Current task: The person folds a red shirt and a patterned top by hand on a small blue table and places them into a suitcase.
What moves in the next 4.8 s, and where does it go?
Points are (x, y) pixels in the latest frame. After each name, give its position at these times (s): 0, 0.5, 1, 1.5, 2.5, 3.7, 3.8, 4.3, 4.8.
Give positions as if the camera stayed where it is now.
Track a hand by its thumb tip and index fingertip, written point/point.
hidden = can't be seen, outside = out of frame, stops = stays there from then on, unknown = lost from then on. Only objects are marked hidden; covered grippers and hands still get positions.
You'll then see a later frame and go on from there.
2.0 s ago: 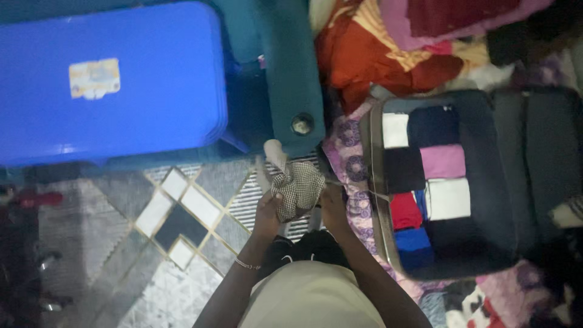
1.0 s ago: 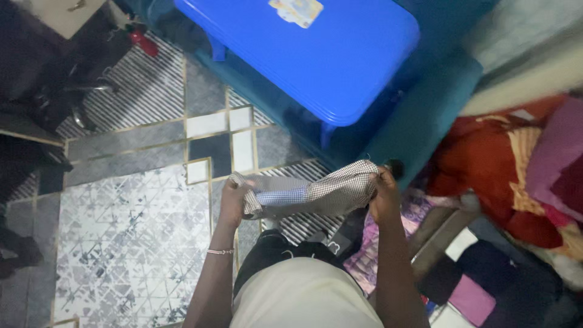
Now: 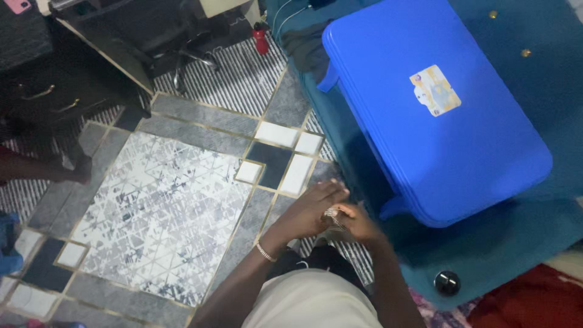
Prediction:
checkered apron with blue pocket: (333, 219) (348, 179) (333, 138) (327, 115) (363, 82) (439, 61) (442, 56) (451, 59) (451, 57)
left hand: (332, 220)/(343, 191) (340, 167)/(346, 161) (334, 135)/(342, 124) (313, 87)/(318, 82) (303, 10)/(311, 4) (404, 11)/outside outside outside outside
right hand: (335, 215)/(328, 215) (355, 195)/(353, 185) (336, 142)/(342, 145) (346, 144)/(347, 138) (426, 165)/(429, 159) (466, 112)/(493, 120) (464, 111)/(487, 112) (497, 103)/(515, 102) (498, 101)/(515, 105)

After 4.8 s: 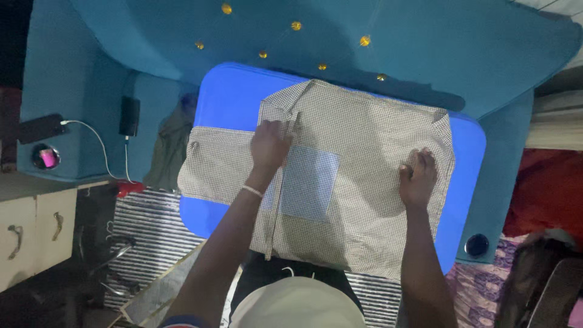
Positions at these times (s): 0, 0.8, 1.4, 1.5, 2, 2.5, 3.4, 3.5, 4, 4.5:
checkered apron with blue pocket: (332, 179) (331, 181) (329, 177) (328, 176) (331, 181) (339, 178) (320, 178) (318, 179) (333, 191) (333, 175)
left hand: (288, 137)/(278, 130) (271, 88)/(280, 90) (287, 128)/(282, 106) (290, 128)/(283, 105) (294, 131)/(286, 106) (282, 145)/(282, 128) (240, 221)/(218, 208) (240, 230)/(218, 218) (249, 251)/(237, 237) (259, 236)/(252, 238)
right hand: (403, 167)/(416, 153) (400, 166)/(416, 153) (404, 165)/(415, 152) (409, 163)/(420, 151) (420, 165)/(429, 152) (415, 169)/(431, 157) (389, 210)/(404, 196) (386, 223)/(399, 208) (381, 251)/(394, 236) (429, 267)/(435, 266)

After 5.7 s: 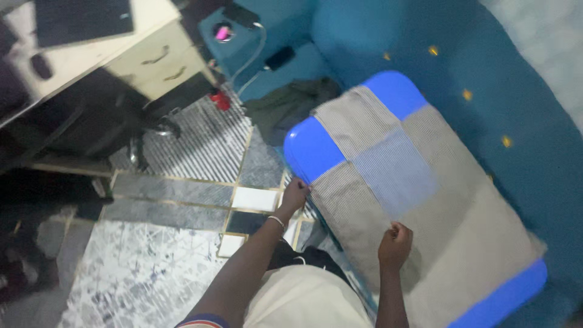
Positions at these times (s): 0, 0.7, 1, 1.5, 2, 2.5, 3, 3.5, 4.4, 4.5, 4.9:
checkered apron with blue pocket: (417, 196) (405, 194) (404, 188) (405, 179) (405, 190) (404, 189) (414, 168) (411, 167) (416, 157) (418, 159) (423, 152)
left hand: (311, 187)/(304, 186) (296, 132)/(293, 129) (319, 97)/(316, 92) (351, 80)/(356, 77) (323, 112)/(319, 113) (310, 95)/(309, 98) (328, 136)/(332, 125) (334, 172)/(338, 157) (339, 169)/(347, 151) (339, 168)/(347, 150) (338, 164)/(346, 150)
right hand: (392, 231)/(395, 225) (358, 172)/(360, 170) (358, 160)/(360, 160) (359, 160)/(361, 160) (358, 159)/(362, 158) (360, 154)/(363, 153) (356, 148)/(360, 148) (352, 158)/(359, 147) (370, 204)/(385, 194) (370, 204)/(383, 195) (370, 210)/(385, 199)

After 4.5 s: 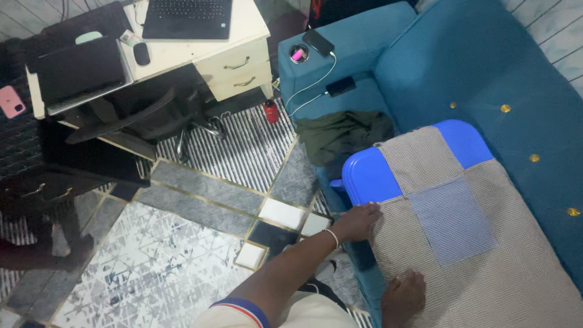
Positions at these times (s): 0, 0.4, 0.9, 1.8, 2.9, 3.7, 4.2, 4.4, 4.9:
checkered apron with blue pocket: (459, 244) (466, 238) (457, 237) (435, 225) (440, 228) (451, 243) (450, 255) (459, 250) (468, 250)
left hand: (370, 229)/(382, 213) (370, 224)/(380, 212) (367, 218)/(371, 205) (351, 227)/(355, 228) (340, 197)/(331, 184) (339, 198)/(338, 198) (341, 200)/(352, 195) (362, 192)/(371, 191) (433, 174)/(432, 173)
right hand: (397, 276)/(413, 270) (397, 284)/(415, 277) (405, 294)/(411, 287) (423, 322)/(427, 319) outside outside outside outside outside

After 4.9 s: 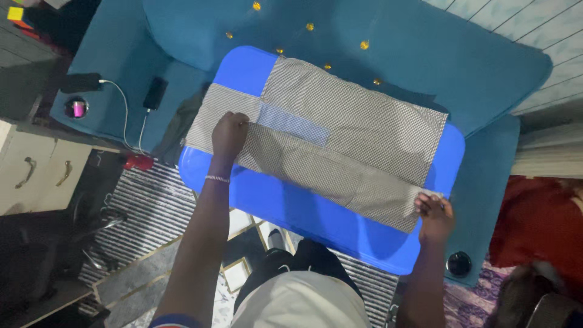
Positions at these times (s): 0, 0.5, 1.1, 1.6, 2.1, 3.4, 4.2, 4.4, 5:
left hand: (245, 123)/(246, 121) (252, 119)/(253, 118) (283, 162)/(277, 145) (293, 172)/(280, 151) (298, 182)/(286, 158) (218, 189)/(208, 182) (255, 117)/(257, 115) (254, 130)/(256, 131) (261, 135)/(264, 131)
right hand: (435, 198)/(433, 198) (428, 186)/(429, 184) (388, 200)/(397, 189) (379, 222)/(395, 208) (374, 224)/(383, 213) (360, 228)/(365, 217) (287, 156)/(283, 151) (288, 140)/(285, 135) (341, 188)/(346, 170)

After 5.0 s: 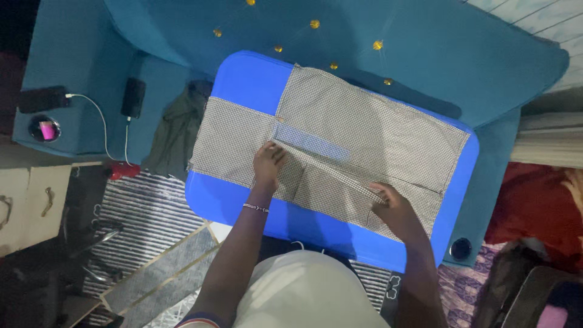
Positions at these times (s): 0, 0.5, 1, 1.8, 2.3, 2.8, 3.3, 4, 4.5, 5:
checkered apron with blue pocket: (337, 157) (338, 160) (332, 153) (330, 162) (326, 165) (330, 162) (319, 167) (320, 168) (327, 168) (321, 169)
left hand: (272, 148)/(273, 142) (269, 143)/(274, 138) (264, 135)/(267, 134) (276, 81)/(270, 71) (280, 72)/(282, 71) (274, 98)/(270, 80) (263, 135)/(258, 126) (262, 142)/(256, 140) (293, 147)/(285, 131) (329, 150)/(315, 124)
right hand: (367, 204)/(370, 184) (420, 218)/(420, 208) (429, 204)/(432, 198) (454, 153)/(467, 142) (454, 145)/(458, 142) (481, 190)/(475, 185) (432, 206)/(436, 202) (431, 214)/(433, 210) (430, 208)/(438, 201) (404, 182)/(421, 172)

